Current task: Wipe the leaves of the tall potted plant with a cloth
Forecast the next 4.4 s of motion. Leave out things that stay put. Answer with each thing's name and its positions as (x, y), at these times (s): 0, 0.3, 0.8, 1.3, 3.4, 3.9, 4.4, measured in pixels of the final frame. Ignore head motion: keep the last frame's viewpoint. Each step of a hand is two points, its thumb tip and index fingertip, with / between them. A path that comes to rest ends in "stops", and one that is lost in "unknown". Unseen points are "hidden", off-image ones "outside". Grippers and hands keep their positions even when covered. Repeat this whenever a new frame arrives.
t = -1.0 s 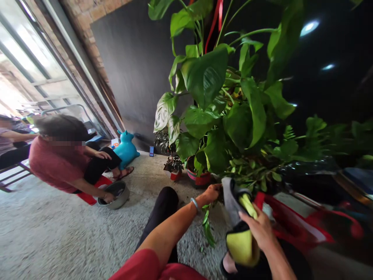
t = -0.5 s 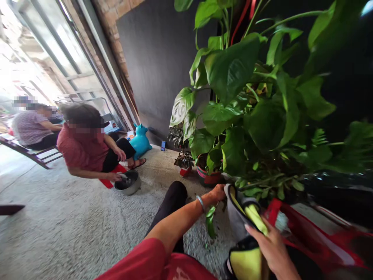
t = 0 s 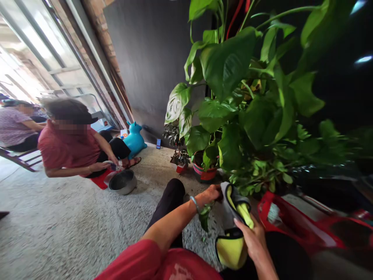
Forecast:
gray and yellow cloth: (234, 224) (255, 225) (253, 224) hidden (240, 161) (228, 162) (260, 230)
right hand: (237, 214)/(241, 210) (253, 217)/(257, 214) (254, 218)/(251, 220) unknown

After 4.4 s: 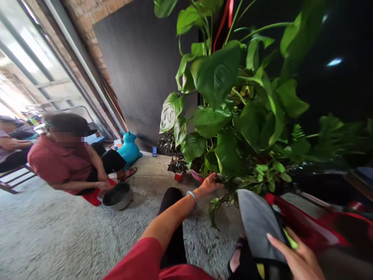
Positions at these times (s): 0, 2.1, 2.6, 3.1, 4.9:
gray and yellow cloth: (265, 237) (259, 195) (244, 204) (223, 183) (233, 178)
left hand: (222, 181)/(217, 173) (217, 154)/(217, 156) (187, 155)/(183, 148) unknown
right hand: (268, 230)/(271, 224) (257, 183)/(266, 182) (244, 196)/(248, 188) (219, 168)/(218, 160) (230, 157)/(227, 147)

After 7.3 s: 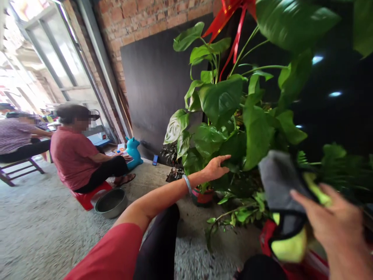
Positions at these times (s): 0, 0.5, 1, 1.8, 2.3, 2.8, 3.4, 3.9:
gray and yellow cloth: hidden (237, 241) (221, 212) (226, 167) (223, 196) (210, 215) (226, 233) (257, 179)
left hand: (228, 172)/(233, 158) (199, 172)/(203, 168) (197, 167)/(194, 168) (182, 151)/(183, 147) (191, 162)/(189, 160) (190, 164)/(188, 162) (190, 173)/(188, 171) (226, 180)/(225, 177)

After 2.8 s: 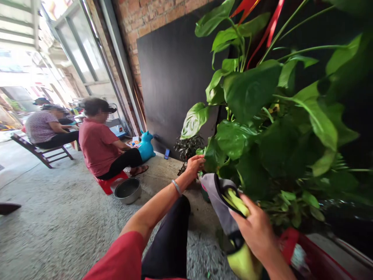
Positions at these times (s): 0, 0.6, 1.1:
gray and yellow cloth: (230, 214) (247, 234) (292, 182)
left hand: (206, 160)/(205, 157) (207, 168)/(205, 166) (247, 179)/(246, 176)
right hand: (237, 203)/(237, 192) (252, 225)/(256, 219) (281, 193)/(290, 193)

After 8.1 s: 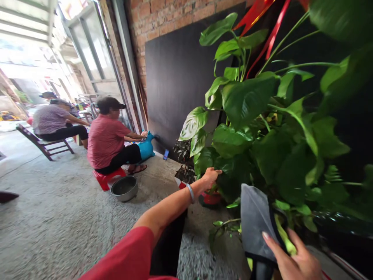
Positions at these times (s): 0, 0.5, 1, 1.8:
gray and yellow cloth: (262, 233) (269, 151) (282, 174) (318, 165)
left hand: (225, 171)/(222, 171) (231, 149)/(227, 150) (229, 150)/(226, 152) (261, 159)/(266, 154)
right hand: (267, 230)/(275, 231) (262, 164)/(272, 159) (286, 179)/(291, 174) (308, 176)/(329, 176)

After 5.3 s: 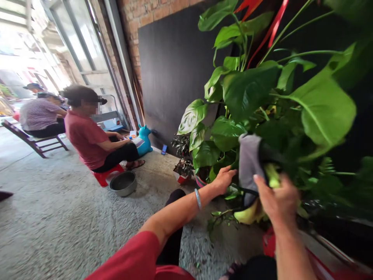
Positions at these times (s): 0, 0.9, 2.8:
gray and yellow cloth: (256, 177) hidden (237, 200)
left hand: (238, 171)/(240, 169) (199, 159)/(195, 155) unknown

